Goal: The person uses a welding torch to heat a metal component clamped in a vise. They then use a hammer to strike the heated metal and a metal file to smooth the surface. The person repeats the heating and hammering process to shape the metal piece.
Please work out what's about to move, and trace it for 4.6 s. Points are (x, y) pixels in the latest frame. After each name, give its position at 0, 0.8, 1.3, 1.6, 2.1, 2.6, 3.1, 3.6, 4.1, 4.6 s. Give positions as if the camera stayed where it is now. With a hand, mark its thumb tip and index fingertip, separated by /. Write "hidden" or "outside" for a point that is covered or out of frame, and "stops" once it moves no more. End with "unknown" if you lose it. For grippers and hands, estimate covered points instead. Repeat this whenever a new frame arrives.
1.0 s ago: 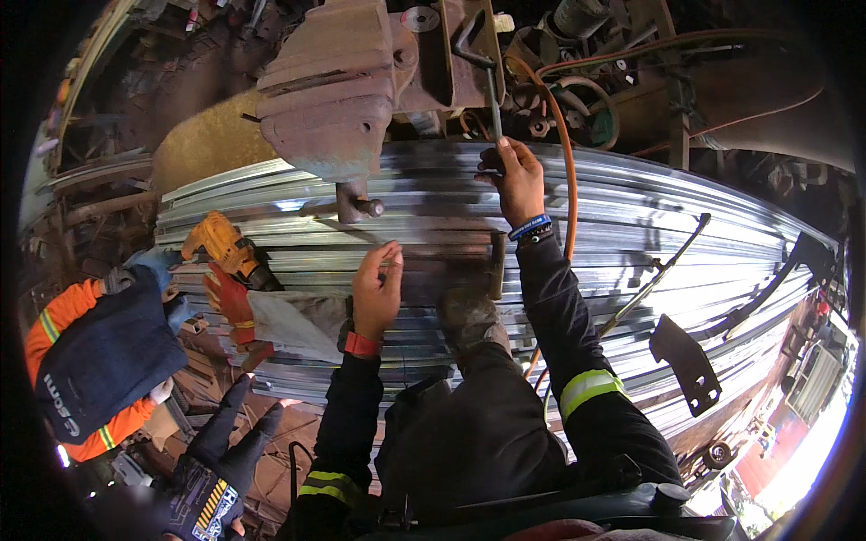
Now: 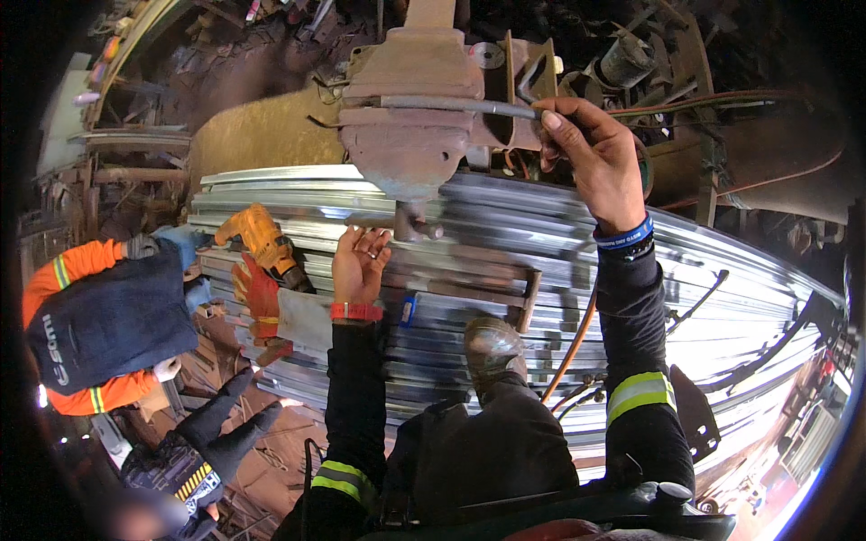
rusty vise handle bar: (390, 226) (376, 223) (328, 235) (437, 251) (470, 241) (474, 237) (494, 241) (378, 230) (353, 226) (327, 225)
left hand: (347, 226)/(367, 227) (329, 216)/(339, 212) (261, 290)/(260, 202) (514, 318)/(514, 258) (563, 284)/(582, 243) (557, 264)/(557, 233) (376, 221)/(403, 220) (303, 227)/(323, 219) (265, 218)/(285, 216) (222, 237)/(241, 213)
right hand: (550, 118)/(536, 111) (533, 113)/(517, 110) (536, 114)/(518, 108) (531, 116)/(514, 109) (537, 116)/(518, 109) stops

